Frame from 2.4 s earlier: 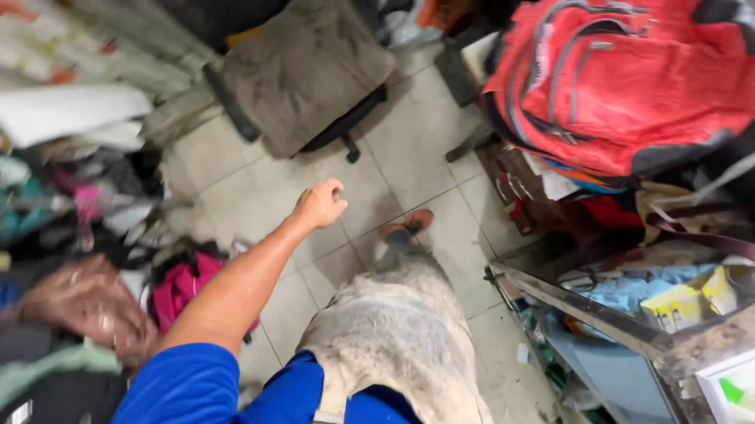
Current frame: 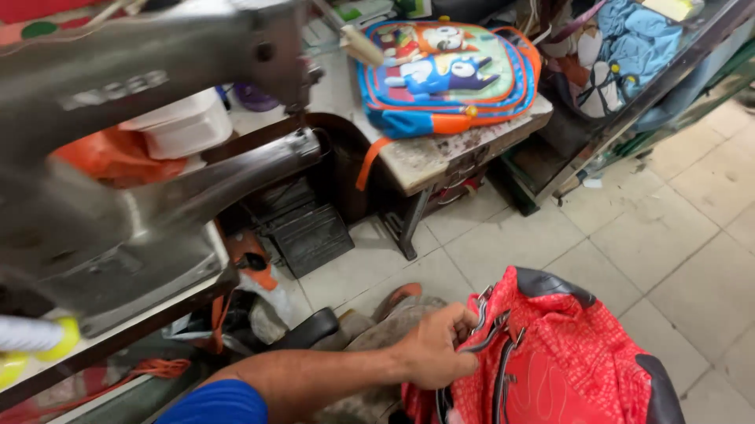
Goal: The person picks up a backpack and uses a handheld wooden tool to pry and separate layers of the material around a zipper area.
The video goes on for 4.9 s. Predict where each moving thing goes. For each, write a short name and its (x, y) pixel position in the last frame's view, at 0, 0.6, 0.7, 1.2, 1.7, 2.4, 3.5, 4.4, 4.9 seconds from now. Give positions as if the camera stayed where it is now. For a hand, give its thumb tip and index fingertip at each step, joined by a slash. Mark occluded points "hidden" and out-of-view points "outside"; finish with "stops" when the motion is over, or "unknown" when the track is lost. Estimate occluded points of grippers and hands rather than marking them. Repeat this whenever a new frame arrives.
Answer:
red patterned backpack: (554, 359) (480, 408) (481, 412) (482, 406) (479, 410) (477, 403) (473, 393) stops
wooden-handled knife: hidden outside outside outside outside outside outside (477, 413) outside
left hand: (468, 359)/(473, 334) (407, 366)/(408, 339) (409, 372)/(408, 343) (415, 358)/(414, 343) (409, 393)/(421, 367) (425, 405)/(426, 400) (431, 394)/(440, 392) (430, 399)/(437, 403) (429, 400)/(446, 406)
right hand: (703, 380)/(712, 380) outside outside outside outside (481, 414)/(519, 415) (448, 403)/(489, 397) (443, 402)/(478, 386) outside

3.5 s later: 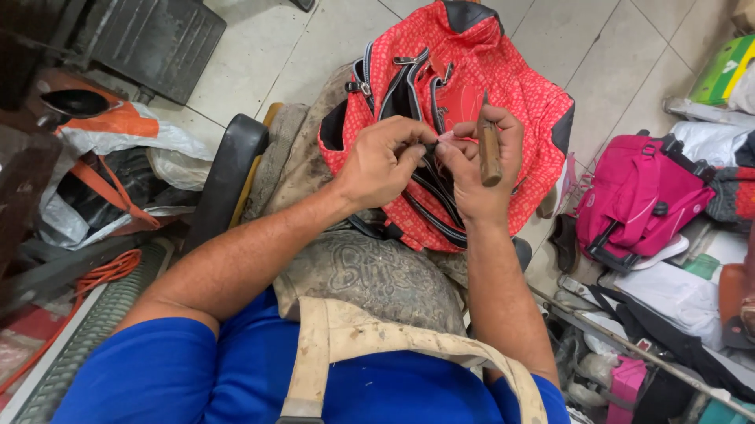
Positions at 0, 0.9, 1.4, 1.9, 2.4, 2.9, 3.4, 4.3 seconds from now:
wooden-handled knife: (488, 144) (475, 136) (497, 226) (459, 215) (462, 218) (456, 212) (486, 174) (462, 120)
left hand: (421, 143)/(433, 135) (419, 149)/(427, 149) (418, 150)/(438, 147) (419, 157)/(441, 146) (418, 158)/(441, 141) (415, 161)/(441, 144) (416, 161)/(442, 144) (425, 160)/(432, 155)
right hand: (440, 143)/(487, 112) (432, 144)/(468, 107) (470, 212)/(472, 184) (439, 199)/(445, 187) (443, 199)/(445, 192) (439, 194)/(440, 186) (463, 175)/(470, 169) (441, 158)/(448, 142)

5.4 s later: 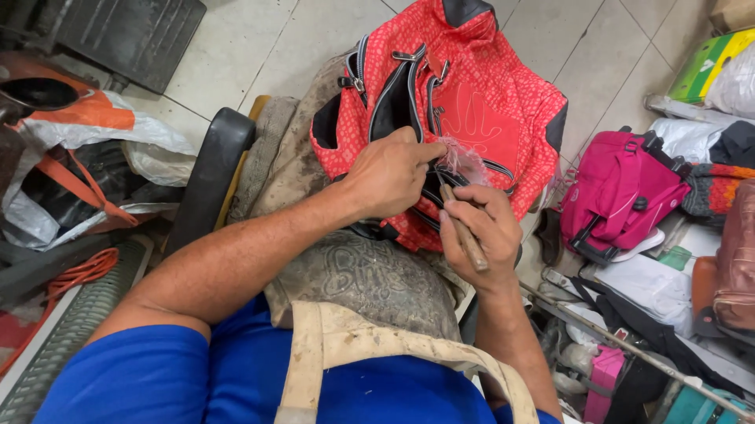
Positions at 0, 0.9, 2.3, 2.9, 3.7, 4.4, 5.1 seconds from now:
wooden-handled knife: (461, 226) (457, 222) (483, 120) (597, 208) (506, 181) (467, 156) (465, 141)
left hand: (422, 166)/(445, 145) (420, 168)/(449, 144) (439, 163)/(436, 164) (430, 159)/(449, 153) (440, 153)/(447, 129) (410, 167)/(400, 133) (415, 169)/(426, 161)
right hand: (444, 208)/(446, 201) (443, 204)/(440, 197) (455, 152)/(464, 140) (624, 209)/(570, 188) (473, 188)/(489, 170) (436, 169)/(450, 150) (447, 157)/(449, 142)

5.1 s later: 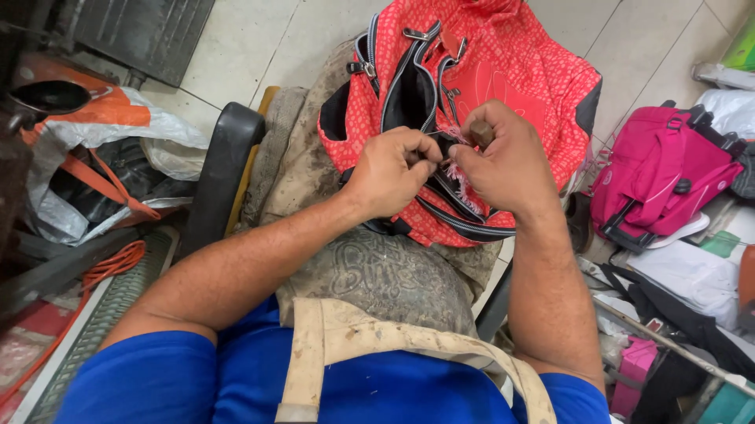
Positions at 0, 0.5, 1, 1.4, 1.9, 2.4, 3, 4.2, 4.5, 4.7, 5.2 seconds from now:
red patterned backpack: (462, 112) (458, 114) (471, 115) (474, 117) (473, 114) (474, 113) (467, 112) (463, 110) (456, 108) (451, 108) (436, 112)
wooden-handled knife: (481, 132) (579, 158) (506, 188) (551, 147) (490, 148) (501, 145) (495, 151) (493, 141) (504, 142) (507, 144) (515, 142)
left hand: (428, 163)/(439, 154) (425, 161)/(434, 165) (442, 169)/(457, 146) (435, 178)/(449, 157) (448, 180)/(462, 140) (448, 170)/(453, 165) (437, 166)/(461, 166) (433, 165)/(433, 167) (449, 163)/(443, 166) (443, 161)/(443, 164) (445, 156)/(451, 159)
right hand: (462, 150)/(465, 134) (543, 135)/(533, 136) (463, 189)/(488, 184) (514, 154)/(521, 146) (458, 161)/(474, 154) (468, 156)/(470, 146) (465, 158)/(468, 148) (466, 155)/(472, 144) (470, 153)/(480, 144) (470, 154)/(482, 146) (471, 150)/(491, 144)

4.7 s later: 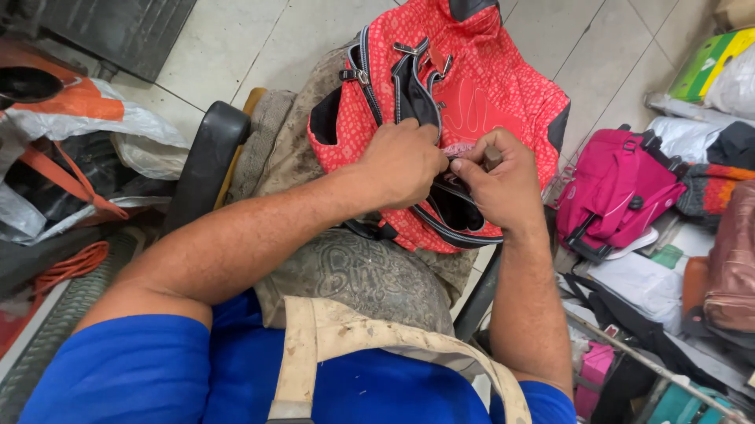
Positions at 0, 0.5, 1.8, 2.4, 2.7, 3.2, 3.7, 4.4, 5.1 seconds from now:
wooden-handled knife: (492, 157) (499, 155) (548, 184) (518, 288) (476, 282) (526, 255) (483, 211) (474, 218) (496, 177)
left hand: (432, 169)/(431, 173) (435, 165)/(440, 169) (430, 172)/(436, 166) (420, 168)/(425, 161) (416, 168)/(427, 166) (420, 172)/(427, 170) (421, 173)/(424, 172) (415, 176)/(429, 173) (417, 179)/(434, 169)
right hand: (457, 164)/(468, 158) (458, 161)/(477, 157) (522, 163)/(521, 173) (523, 274)/(544, 280) (451, 270)/(472, 270) (494, 252)/(513, 247) (458, 207)/(476, 197) (453, 212)/(462, 202) (475, 197)/(475, 186)

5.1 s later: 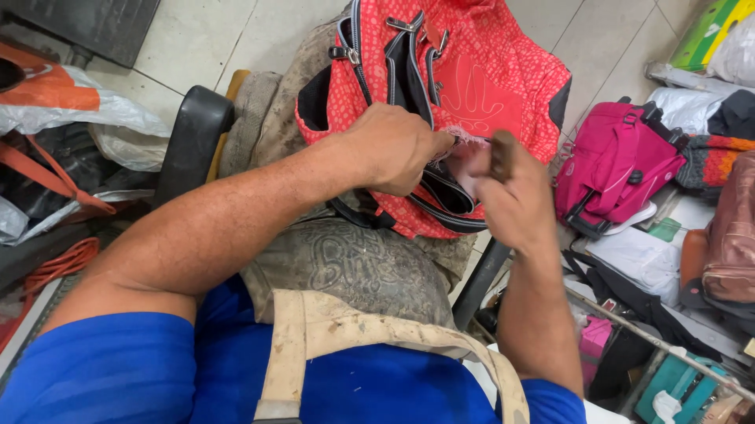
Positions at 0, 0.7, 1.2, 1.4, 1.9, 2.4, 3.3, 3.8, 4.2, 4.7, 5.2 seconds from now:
wooden-handled knife: (500, 158) (501, 126) (491, 135) (497, 139) (528, 218) (515, 204) (526, 215) (491, 202) (523, 212) (551, 220) (455, 215)
left hand: (416, 164)/(434, 151) (451, 158)/(483, 145) (430, 158)/(426, 163) (440, 153)/(430, 166) (446, 161)/(444, 163) (428, 164)/(434, 169) (416, 167)/(425, 171) (417, 164)/(424, 170) (412, 163)/(426, 167) (414, 156)/(429, 166) (425, 173)/(446, 155)
right hand: (479, 180)/(478, 169) (455, 148)/(475, 149) (453, 160)/(465, 153) (458, 161)/(463, 159) (489, 214)/(512, 199) (474, 197)/(493, 184) (484, 203)/(504, 194) (456, 190)/(469, 183) (480, 200)/(497, 192) (501, 198)/(518, 201) (453, 204)/(459, 221)

